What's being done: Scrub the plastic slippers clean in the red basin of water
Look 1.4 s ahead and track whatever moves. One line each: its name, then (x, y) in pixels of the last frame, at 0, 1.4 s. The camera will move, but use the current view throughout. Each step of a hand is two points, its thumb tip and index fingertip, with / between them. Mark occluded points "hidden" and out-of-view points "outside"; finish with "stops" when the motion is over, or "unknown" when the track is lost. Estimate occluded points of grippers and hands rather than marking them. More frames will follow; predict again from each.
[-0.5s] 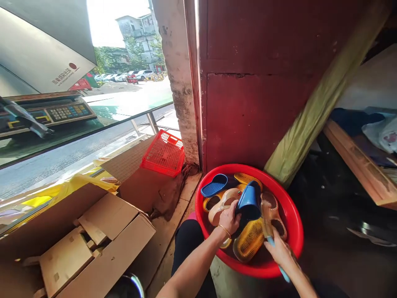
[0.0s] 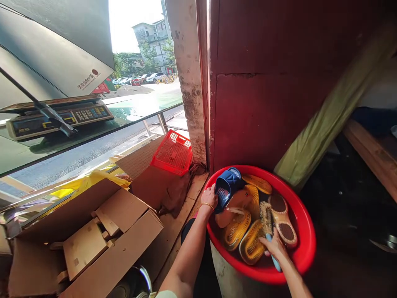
yellow child's slipper with blue insole: (237, 230) (256, 210)
left hand: (217, 195)/(216, 184) (245, 228)/(245, 215)

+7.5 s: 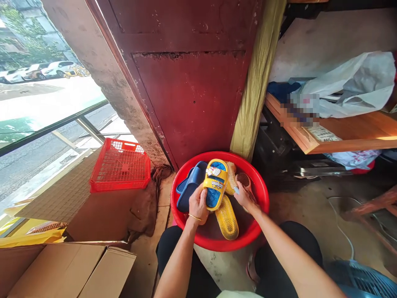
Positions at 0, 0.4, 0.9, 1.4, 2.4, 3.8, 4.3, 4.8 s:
scrub brush with light blue handle: (234, 180) (234, 181) (234, 183) (230, 183) hidden (228, 199) (233, 191) (232, 196)
blue plastic slipper: (192, 189) (192, 189) (192, 189) (192, 189) (202, 183) (198, 191) stops
yellow child's slipper with blue insole: (215, 184) (184, 173) (183, 175) (184, 179) (184, 184) stops
yellow child's slipper with teal insole: hidden (221, 180) (221, 180) (221, 180) (221, 180) (228, 205) (227, 200) (221, 201)
left hand: (206, 191)/(205, 188) (181, 185)/(173, 180) (177, 181)/(174, 178) (179, 190)/(176, 183) (209, 192)/(201, 181) (227, 206)/(222, 194) (222, 210)/(220, 201) (220, 204)/(218, 198)
right hand: (238, 194)/(237, 183) (234, 196)/(236, 183) (232, 193)/(234, 187) (231, 195)/(231, 189) unknown

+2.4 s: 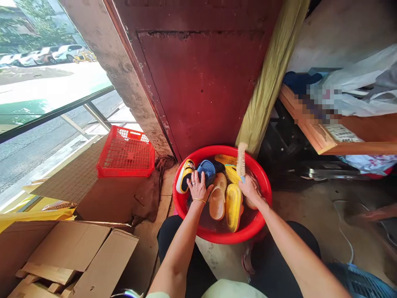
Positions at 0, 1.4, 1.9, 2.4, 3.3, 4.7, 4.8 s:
scrub brush with light blue handle: hidden (230, 193) (236, 186) (234, 191) (230, 202) (235, 205) (232, 206)
blue plastic slipper: (205, 175) (208, 188) stops
yellow child's slipper with teal insole: (232, 174) (231, 200) (229, 195) (223, 195) hidden (231, 198) (226, 196)
left hand: (211, 185)/(204, 173) (228, 200)/(224, 188) (223, 203)/(221, 195) (221, 198)/(220, 191) unknown

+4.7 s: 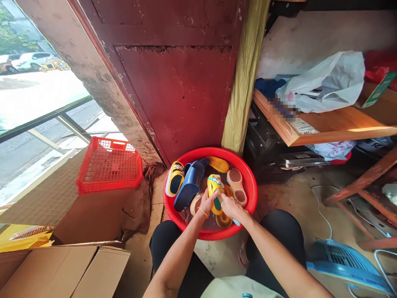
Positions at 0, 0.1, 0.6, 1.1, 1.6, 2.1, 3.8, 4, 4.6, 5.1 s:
scrub brush with light blue handle: (223, 201) (221, 202) (237, 204) (236, 202) (237, 203) (237, 201) (235, 197) (231, 189) (231, 194) (236, 212)
blue plastic slipper: (189, 186) (189, 186) (189, 186) (189, 186) (189, 186) (189, 186) (189, 186) (207, 190) (202, 186) (201, 192)
yellow child's slipper with teal insole: (215, 193) (211, 191) (214, 193) (217, 195) (203, 190) (202, 185) hidden (193, 189) (187, 185) (184, 188)
right hand: (223, 204)/(219, 196) (220, 205)/(215, 196) (237, 210)/(235, 199) (235, 205)/(235, 197) (235, 205)/(236, 197) (235, 205)/(235, 197) (236, 203)/(233, 192) (225, 195)/(225, 183) (215, 185)/(215, 179) (206, 176)/(198, 171)

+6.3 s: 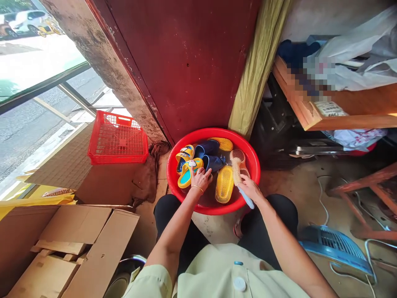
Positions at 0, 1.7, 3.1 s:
scrub brush with light blue handle: (239, 180) (239, 172) (217, 172)
right hand: (237, 185)/(238, 176) (236, 186)/(241, 173) (224, 184)/(218, 174)

